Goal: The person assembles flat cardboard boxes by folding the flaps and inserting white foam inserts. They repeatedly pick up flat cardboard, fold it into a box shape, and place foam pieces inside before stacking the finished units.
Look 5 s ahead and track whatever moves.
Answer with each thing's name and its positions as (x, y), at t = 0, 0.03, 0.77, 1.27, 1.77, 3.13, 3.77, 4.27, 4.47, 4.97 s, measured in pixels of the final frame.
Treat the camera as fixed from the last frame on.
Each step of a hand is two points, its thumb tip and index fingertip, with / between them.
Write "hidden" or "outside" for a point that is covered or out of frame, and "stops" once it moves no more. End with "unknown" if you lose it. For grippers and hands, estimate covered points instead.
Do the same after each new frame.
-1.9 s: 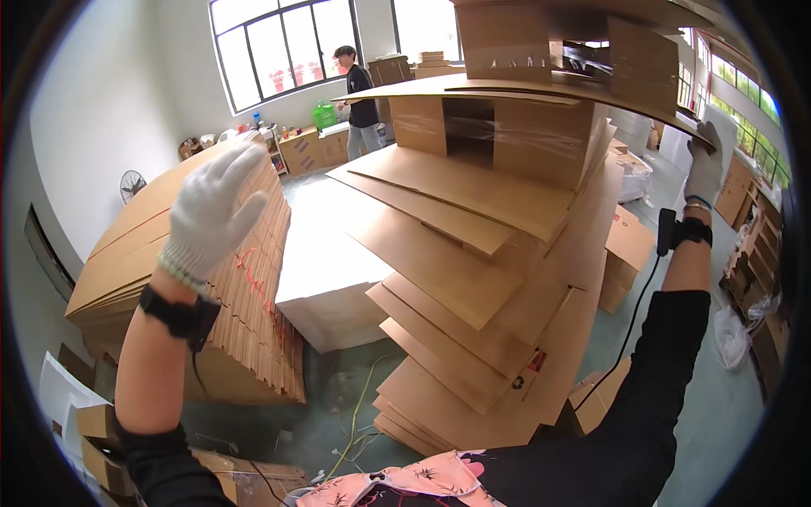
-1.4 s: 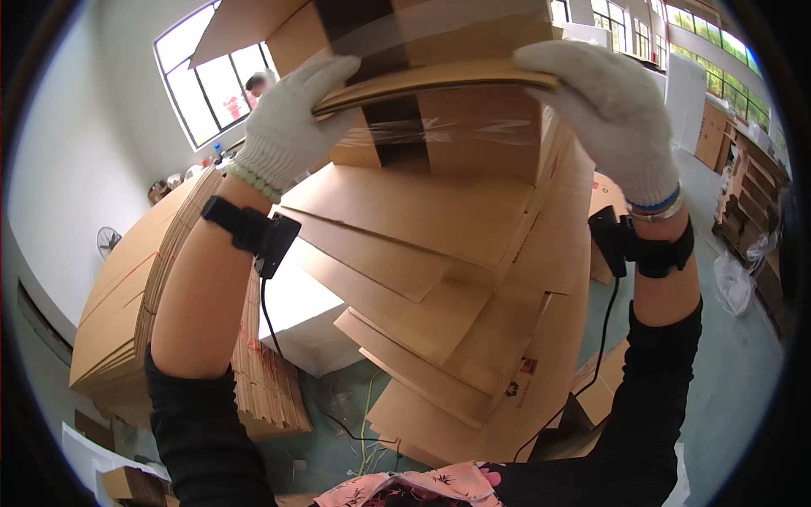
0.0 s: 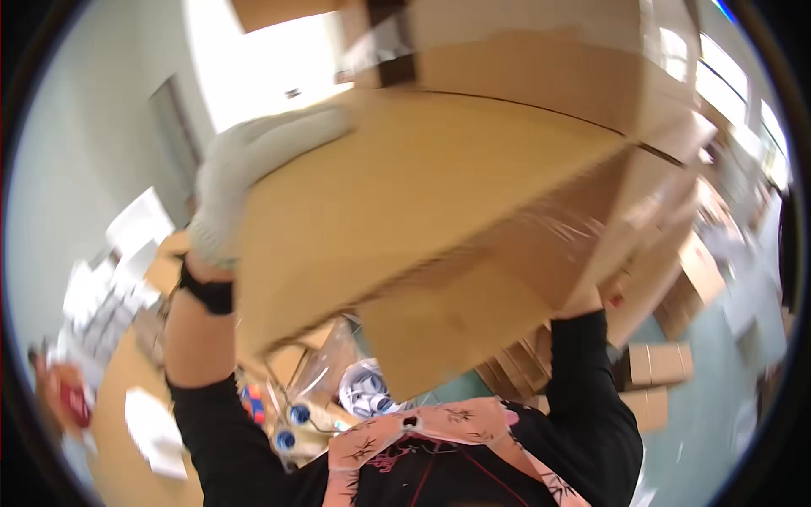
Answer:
large cardboard box: (469, 139) (463, 137) (110, 286) hidden hidden hidden (113, 474) (101, 465) (99, 463) (91, 459)
left hand: (337, 179)/(346, 122) (313, 188)/(323, 128) unknown
right hand: (582, 188)/(564, 176) (573, 184)/(553, 173) (192, 352)/(180, 348) (129, 449)/(128, 455) (181, 502)/outside unknown

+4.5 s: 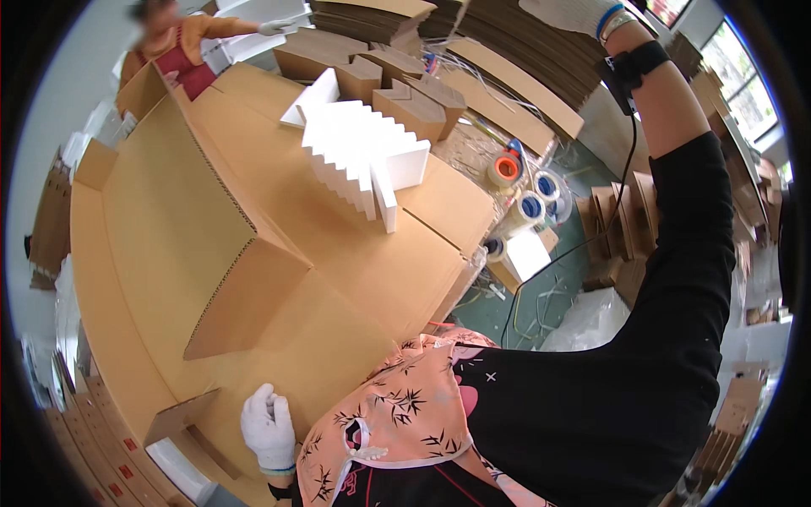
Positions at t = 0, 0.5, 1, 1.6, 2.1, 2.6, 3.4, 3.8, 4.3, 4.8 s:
large cardboard box: (190, 241) (181, 232) (177, 218) (177, 218) (177, 218) (177, 218) (189, 262) (196, 266) (208, 271) (189, 291)
white foam corner piece: (313, 99) (313, 99) (300, 109) (294, 128) (308, 117) stops
cardboard corner protector: hidden hidden hidden hidden hidden (426, 146) (449, 131) (429, 228) (438, 194) (156, 337)
cardboard corner protector: hidden hidden hidden hidden hidden (428, 142) (450, 127) (430, 224) (442, 186) (155, 342)
left hand: (277, 402)/(266, 390) (303, 420)/(274, 412) (310, 429)/(281, 426) (294, 419)/(267, 418) (294, 415)/(267, 412) (288, 419)/(262, 413) (203, 445)/(196, 454) (215, 426)/(218, 427) (199, 444)/(186, 433) (161, 418)/(162, 396)
right hand: (527, 2)/(539, 3) (364, 60)/(357, 57) (316, 96)/(310, 91) (332, 118)/(322, 113) (446, 96)/(435, 83) (439, 153)/(434, 131) (468, 128)/(477, 125) (448, 218)/(462, 209) (467, 173)/(485, 168) (130, 329)/(134, 313)

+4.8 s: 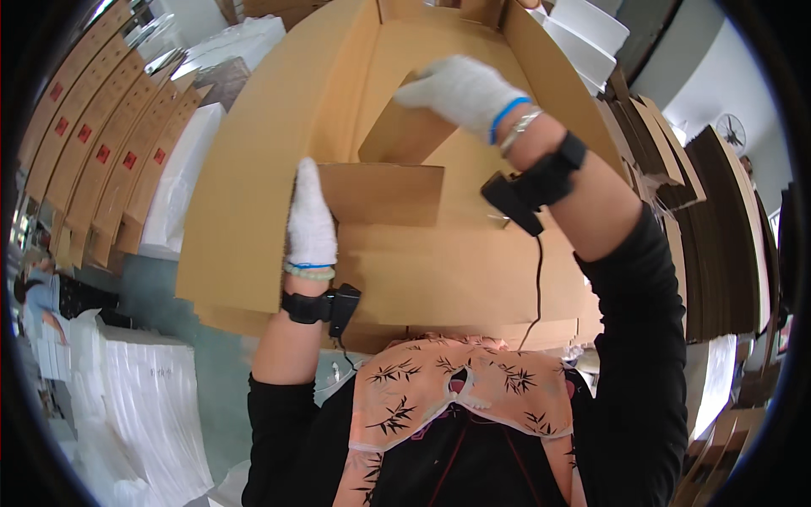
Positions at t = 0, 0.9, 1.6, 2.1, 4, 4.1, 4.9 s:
large cardboard box: (405, 146) (443, 123) (473, 111) (463, 123) (463, 123) (463, 123) (485, 162)
cardboard corner protector: (403, 129) (329, 152) hidden hidden hidden hidden hidden
cardboard corner protector: (411, 129) (604, 179) hidden hidden (617, 167) stops
long cardboard strip: (649, 289) (649, 289) (649, 289) (644, 286) (709, 150) (681, 127) (534, 214)
left hand: (301, 164)/(316, 159) (314, 159)/(318, 154) (263, 204)/(255, 197) (233, 262)/(238, 268) (329, 129)/(326, 98) (329, 137)/(325, 104) (373, 221)/(396, 179)
right hand: (418, 96)/(424, 97) (609, 172)/(598, 173) (664, 293)/(673, 291) (637, 331)/(652, 335) (750, 197)/(753, 166) (736, 169)/(738, 139) (667, 203)/(659, 183)

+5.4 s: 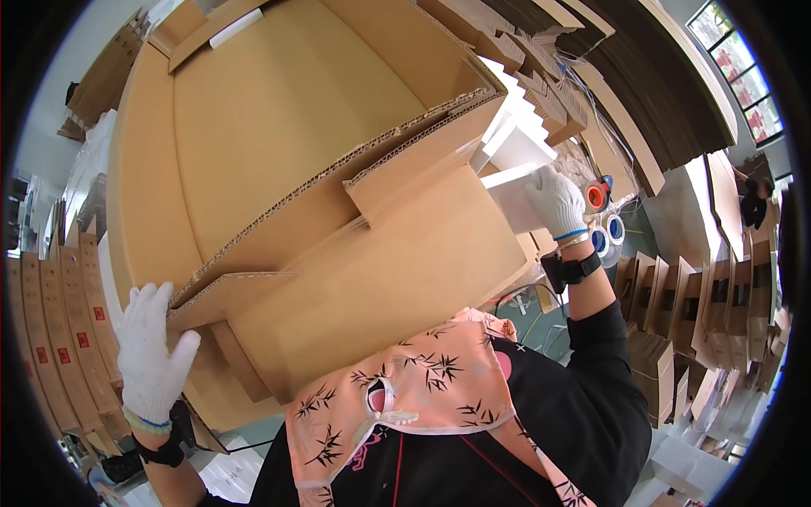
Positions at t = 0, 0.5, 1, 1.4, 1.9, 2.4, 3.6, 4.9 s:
large cardboard box: (291, 146) (294, 141) (292, 133) (272, 153) (260, 155) (268, 130) (235, 126) (235, 126)
white foam corner piece: (513, 196) (518, 175) (601, 19) (185, 255) (153, 268) stops
white foam corner piece: (513, 148) (519, 148) outside (207, 192) (238, 209) (385, 86) (355, 77) (355, 77)
left hand: (175, 342)/(158, 290) (182, 373)/(154, 312) (194, 348)/(168, 290) (178, 351)/(146, 304) (183, 344)/(160, 309) (187, 336)/(159, 299) (318, 307)/(302, 277) (312, 286)/(285, 260)
right hand: (533, 184)/(539, 182) (547, 163)/(553, 146) unknown

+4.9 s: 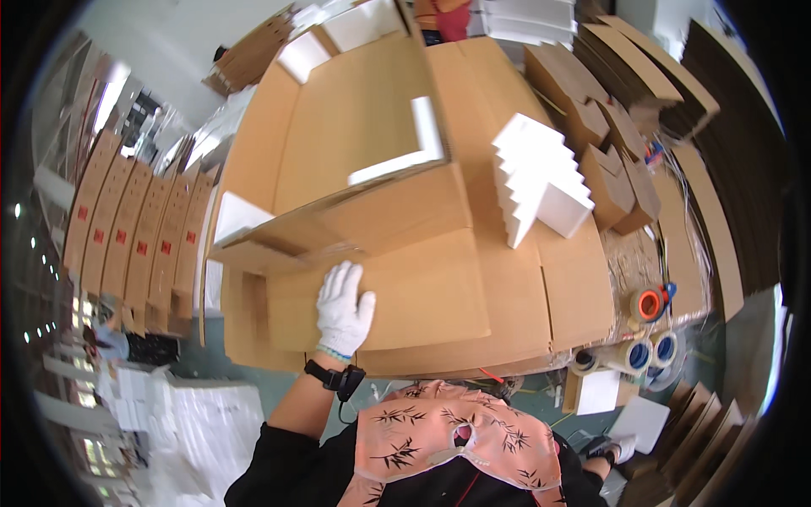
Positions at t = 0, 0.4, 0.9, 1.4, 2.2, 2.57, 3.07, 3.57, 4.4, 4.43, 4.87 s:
small white foam slab: (639, 425) (676, 103) (306, 200) (319, 198) stops
long creased cardboard strip: (712, 228) (712, 228) (712, 228) (712, 228) (712, 228) (720, 236) (742, 244) (769, 228) (261, 188) (253, 171) (269, 166)
left hand: (369, 295)/(356, 268) (355, 320)/(353, 290) (312, 331)/(304, 307) (316, 329)/(308, 300) (414, 316)/(405, 279) (405, 314)/(390, 279) (414, 317)/(401, 283) (409, 327)/(416, 298) (124, 256)/(132, 234) (127, 250)/(135, 230) (155, 213)/(151, 192)
right hand: (635, 433)/(629, 435) (735, 214)/(752, 181) (316, 194)/(312, 183) (444, 295)/(440, 259) (709, 336)/(719, 341) (715, 306)/(723, 312) (731, 307)/(735, 305) (755, 335)/(757, 323) (522, 164)/(478, 103) (497, 203)/(444, 103) (405, 77)/(419, 1)

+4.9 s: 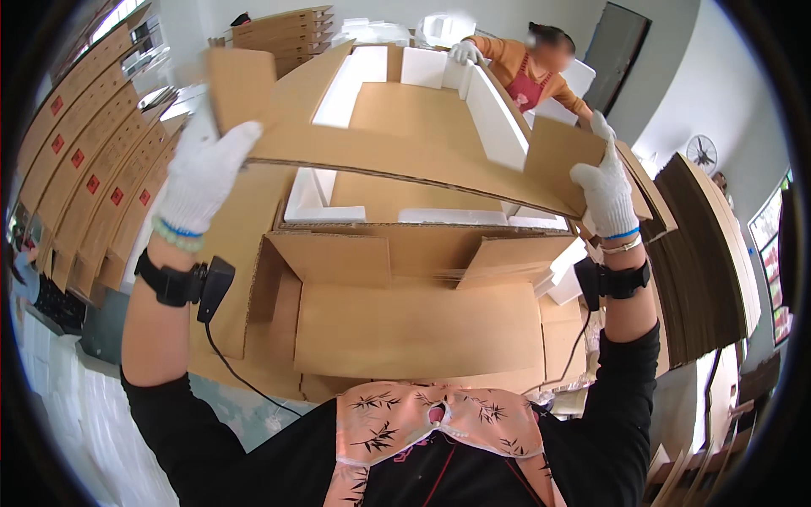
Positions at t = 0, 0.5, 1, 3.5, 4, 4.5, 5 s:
long creased cardboard strip: (399, 155) (423, 193) (406, 200) (414, 231) (421, 194) (402, 206) (373, 211)
large white foam sheet: hidden hidden hidden (671, 237) (463, 32) (416, 111) (389, 149)
left hand: (252, 116)/(244, 88) (323, 161)/(322, 161) (261, 275)/(236, 224) (336, 380)/(334, 351) (355, 195)/(341, 181) (353, 243)/(345, 224) (353, 236)/(350, 213)
right hand: (585, 168)/(600, 123) (541, 200)/(539, 189) (520, 211)/(514, 208) (659, 211)/(654, 190) (531, 139)/(541, 109) (523, 189)/(508, 151) (500, 199)/(481, 168)

